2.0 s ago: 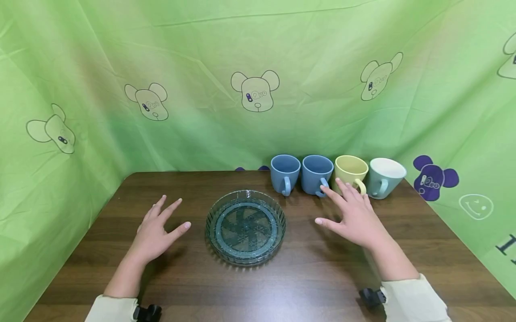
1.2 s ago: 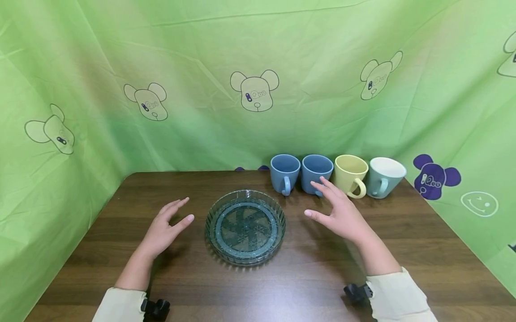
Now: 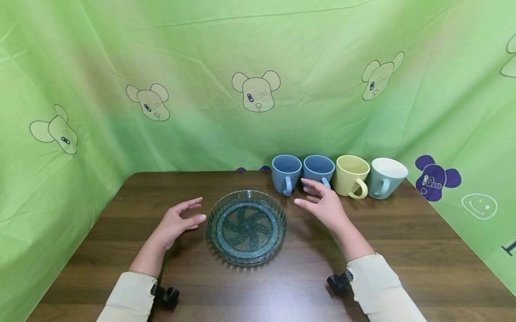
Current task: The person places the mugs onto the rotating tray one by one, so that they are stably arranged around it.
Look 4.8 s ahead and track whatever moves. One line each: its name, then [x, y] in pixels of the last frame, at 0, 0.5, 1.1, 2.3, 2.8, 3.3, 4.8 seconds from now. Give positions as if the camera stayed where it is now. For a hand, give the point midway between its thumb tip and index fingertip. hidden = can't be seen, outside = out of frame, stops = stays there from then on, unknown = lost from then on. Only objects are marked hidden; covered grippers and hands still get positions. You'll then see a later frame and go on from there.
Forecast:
left hand: [217, 208] [222, 212] [224, 216] stops
right hand: [312, 189] [307, 189] [301, 192] [307, 189] [310, 186] [310, 188] [313, 191]

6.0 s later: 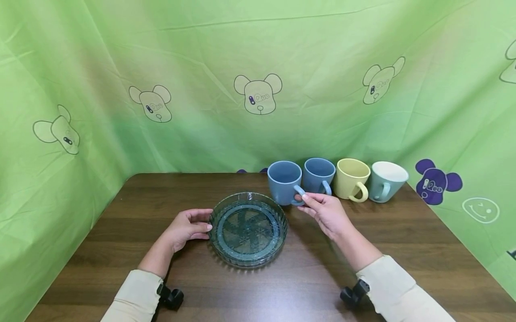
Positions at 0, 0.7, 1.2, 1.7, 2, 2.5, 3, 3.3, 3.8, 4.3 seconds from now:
blue mug: [285, 182] [278, 181] [273, 183] [264, 184] [258, 187] [253, 191] stops
right hand: [312, 195] [308, 194] [303, 196] [295, 197] [289, 198] [286, 202] [287, 203] [292, 201] [292, 194] [292, 190]

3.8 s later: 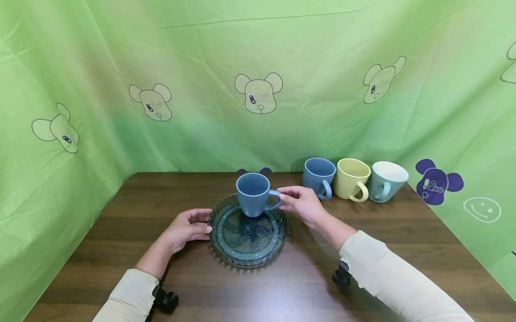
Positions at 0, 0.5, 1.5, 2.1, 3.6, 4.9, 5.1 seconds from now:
blue mug: [253, 194] [252, 194] [253, 194] [253, 194] [247, 194] [242, 194] [242, 194]
left hand: [225, 221] [225, 220] [229, 208] [230, 210] [227, 217] stops
right hand: [292, 193] [293, 189] [293, 191] [302, 193] [330, 189] [343, 193] [344, 193]

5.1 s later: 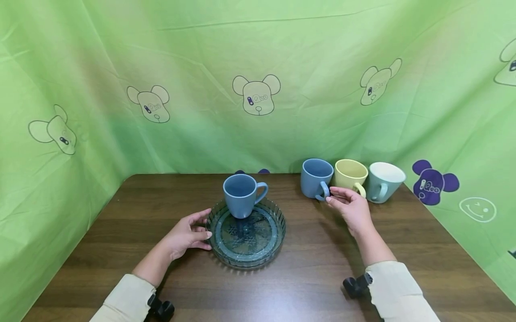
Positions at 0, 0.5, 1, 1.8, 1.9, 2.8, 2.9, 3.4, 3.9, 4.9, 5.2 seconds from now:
left hand: [224, 222] [224, 222] [225, 222] [224, 222] [224, 222] [221, 213] [222, 211] [226, 206] [230, 207] stops

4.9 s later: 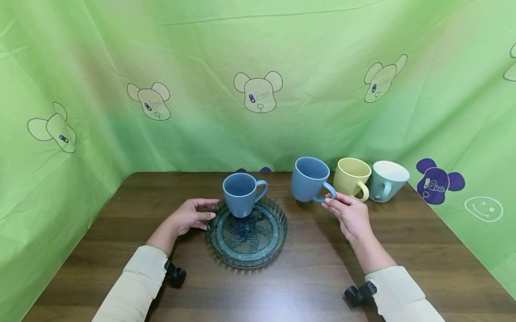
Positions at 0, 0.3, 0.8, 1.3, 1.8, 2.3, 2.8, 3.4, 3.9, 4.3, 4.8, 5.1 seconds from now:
blue mug: [310, 179] [309, 180] [307, 184] [302, 186] [296, 188] [289, 193] [280, 199] [271, 201] [270, 201] stops
right hand: [341, 197] [341, 198] [341, 202] [337, 204] [333, 206] [327, 209] [319, 213] [309, 215] [306, 216] [303, 216] stops

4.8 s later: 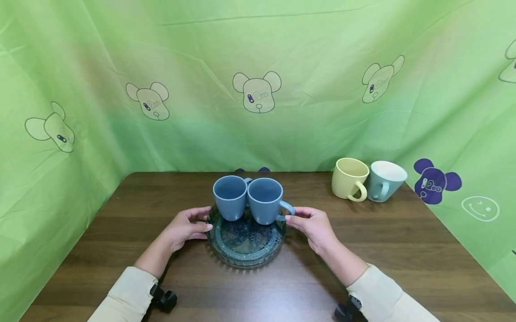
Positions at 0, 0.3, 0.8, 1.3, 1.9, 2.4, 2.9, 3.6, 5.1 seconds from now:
blue mug: [231, 198] [231, 198] [231, 198] [231, 198] [226, 201] [225, 202] [224, 203] [223, 206] [221, 209]
blue mug: [264, 200] [265, 201] [264, 201] [263, 200] [262, 199] [260, 198] [258, 197] [257, 197] [253, 196]
left hand: [225, 217] [223, 214] [225, 208] [225, 212] [225, 215] [224, 217] [223, 221] [222, 224] [220, 226]
right hand: [300, 215] [299, 215] [300, 213] [302, 210] [313, 209] [320, 207] [328, 206] [346, 202] [375, 192]

